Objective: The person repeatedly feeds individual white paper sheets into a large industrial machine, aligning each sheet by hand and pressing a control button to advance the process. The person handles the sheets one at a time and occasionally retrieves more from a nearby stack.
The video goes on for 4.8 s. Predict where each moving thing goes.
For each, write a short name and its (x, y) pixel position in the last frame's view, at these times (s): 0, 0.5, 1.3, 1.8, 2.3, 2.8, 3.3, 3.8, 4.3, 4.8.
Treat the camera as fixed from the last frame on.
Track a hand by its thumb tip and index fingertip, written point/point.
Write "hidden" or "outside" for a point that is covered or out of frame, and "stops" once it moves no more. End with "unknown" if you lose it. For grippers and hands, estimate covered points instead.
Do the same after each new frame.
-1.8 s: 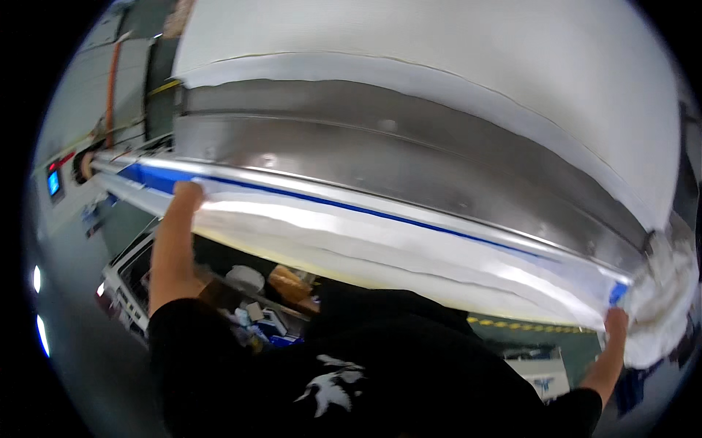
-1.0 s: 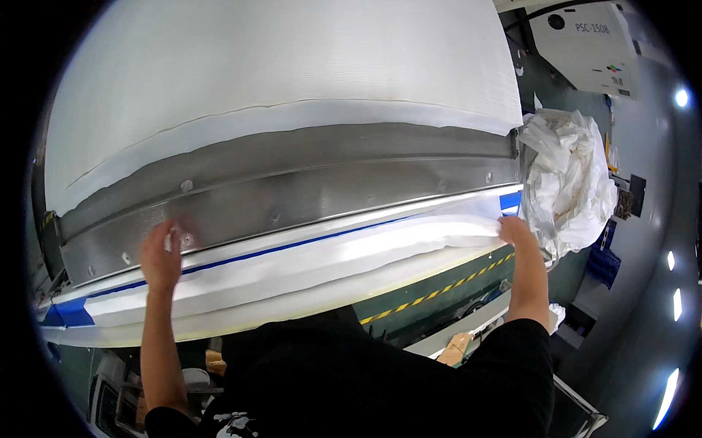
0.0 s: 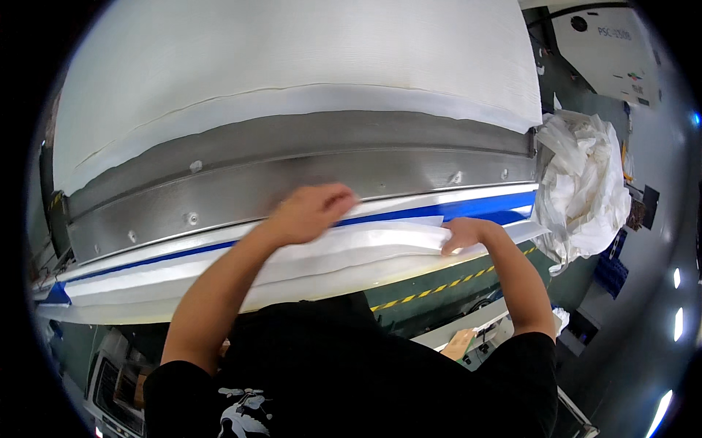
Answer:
folded white paper bundle: (269, 263) (180, 277) (180, 277) (180, 277) (180, 277) hidden hidden hidden hidden hidden
folded white paper bundle: hidden hidden hidden (112, 157) (148, 138) (235, 123) (310, 123) (246, 114) (269, 254) (269, 267)
left hand: (349, 203)/(345, 202) (114, 196)/(106, 189) (121, 188)/(110, 179) (80, 182)/(65, 174) (82, 198)/(76, 184) (74, 193)/(76, 180) (64, 196)/(63, 194) (44, 217)/(48, 205) (87, 299)/(89, 296) (109, 293)/(108, 294)
right hand: (449, 253)/(444, 238) (405, 213)/(415, 213) (75, 152)/(79, 145) (76, 147)/(80, 141) (96, 165)/(105, 157) (455, 89)/(460, 106) (525, 138)/(523, 134) (564, 151)/(559, 136) (549, 219)/(542, 211) (533, 228)/(536, 231)

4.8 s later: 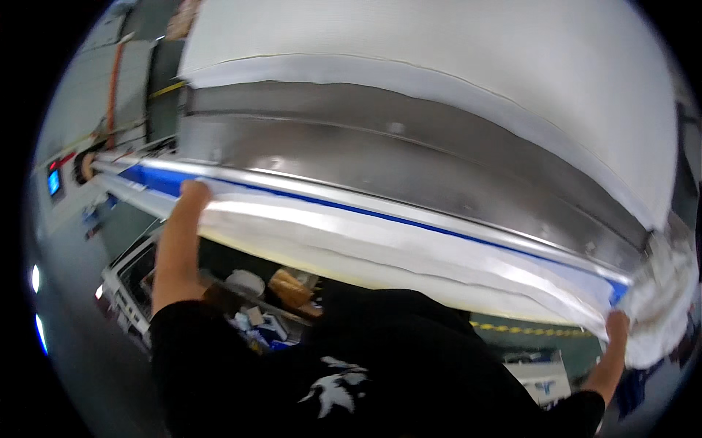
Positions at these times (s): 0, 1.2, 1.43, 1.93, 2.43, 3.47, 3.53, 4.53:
folded white paper bundle: (406, 250) (443, 245) (444, 250) (149, 183) stops
folded white paper bundle: hidden hidden hidden hidden hidden (269, 77) (271, 78) (390, 96)
left hand: (203, 197)/(200, 197) (472, 233)/(482, 230) (494, 245)/(503, 243) (414, 172)/(424, 162) (257, 105)/(247, 94) (217, 89)/(201, 74) (211, 85)/(196, 68) (195, 98)/(201, 79)
right hand: (611, 316)/(611, 320) (597, 306)/(598, 300) (591, 293)/(592, 287) (573, 286)/(580, 276) (445, 153)/(451, 149) (217, 51)/(224, 48) (216, 51)/(223, 47) (568, 139)/(568, 155)

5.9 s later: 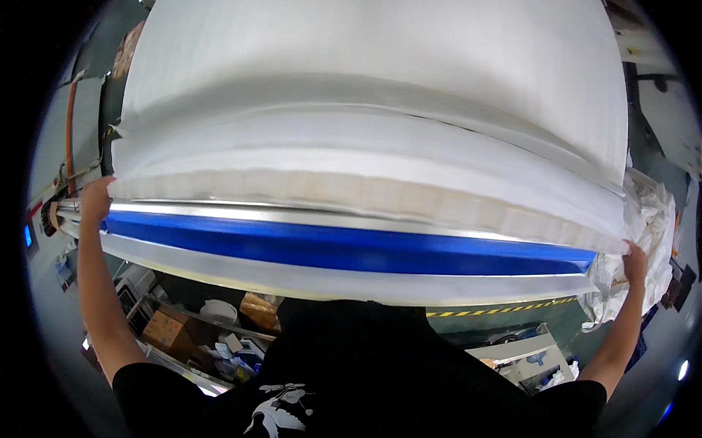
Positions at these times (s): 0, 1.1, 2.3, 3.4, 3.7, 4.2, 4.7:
folded white paper bundle: (367, 186) (349, 249) (399, 244) (397, 231) (384, 214) (341, 190) (341, 190)
left hand: (107, 189)/(113, 181) (136, 211)/(134, 205) (279, 171)/(285, 158) (343, 203)/(350, 191) (383, 238)/(390, 230) (292, 181)/(295, 167) unknown
right hand: (626, 254)/(625, 240) (582, 283)/(583, 283) (580, 269)/(580, 267) (575, 245)/(576, 239) (562, 254)/(565, 251) (506, 248)/(510, 239) (386, 232)/(394, 218)

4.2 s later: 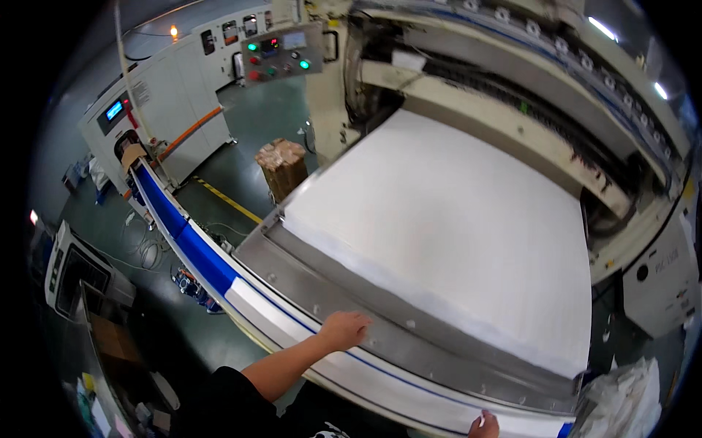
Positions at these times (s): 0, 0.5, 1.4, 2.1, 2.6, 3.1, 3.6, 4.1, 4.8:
left hand: (365, 330)/(370, 323) (291, 136)/(294, 133) (293, 67)/(297, 59) (300, 56)/(297, 52) (312, 94)/(310, 88) (316, 315)/(321, 313) (278, 78)/(278, 73) (285, 67)/(281, 56) (302, 303)/(310, 298)
right hand: (482, 419)/(486, 414) (399, 390)/(407, 384) (361, 386)/(367, 380) (355, 393)/(363, 390) (353, 391)/(360, 388) (357, 399)/(363, 392) (375, 419)/(384, 415) (366, 406)/(374, 402) (342, 389)/(349, 387)

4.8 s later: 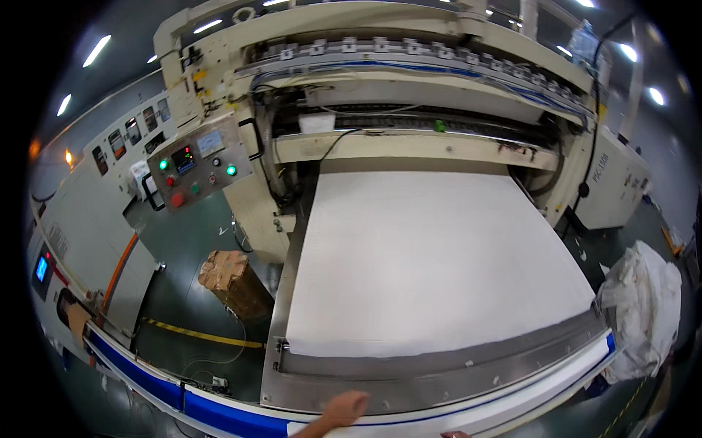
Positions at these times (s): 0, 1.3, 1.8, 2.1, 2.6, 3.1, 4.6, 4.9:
left hand: (365, 406)/(367, 397) (557, 403)/(563, 398) (564, 386)/(565, 381) (578, 373)/(576, 368) (593, 362)/(591, 358) (594, 358)/(593, 348) (599, 360)/(598, 358) (600, 350)/(598, 343)
right hand: outside/(447, 436) outside/(570, 435) (606, 357)/(608, 351) (592, 355)/(590, 350) (592, 359)/(592, 355) (597, 358)/(597, 354) (591, 346)/(583, 363) (596, 341)/(589, 360)

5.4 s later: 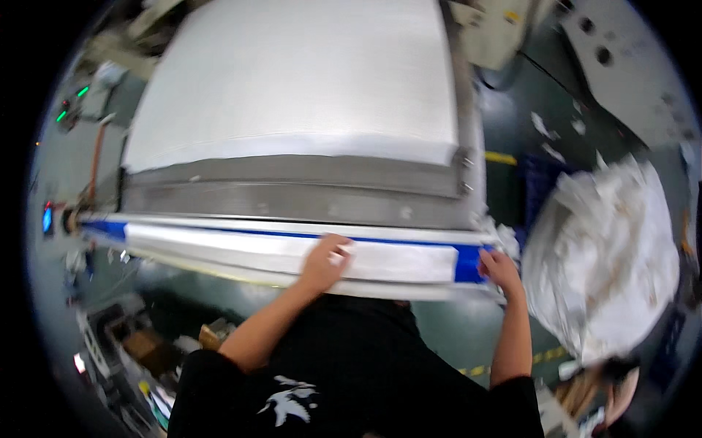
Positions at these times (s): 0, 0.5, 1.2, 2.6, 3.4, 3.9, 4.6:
left hand: (349, 257)/(349, 244) (355, 306)/(353, 300) (282, 340)/(286, 344) (161, 273)/(161, 267) (90, 112)/(88, 109) (84, 86)/(82, 87) (83, 86)/(83, 82)
right hand: (481, 253)/(482, 266) (391, 248)/(401, 257) (265, 335)/(278, 331) (175, 246)/(183, 241) (163, 212)/(172, 210) (171, 215)/(178, 213) (189, 222)/(195, 219)

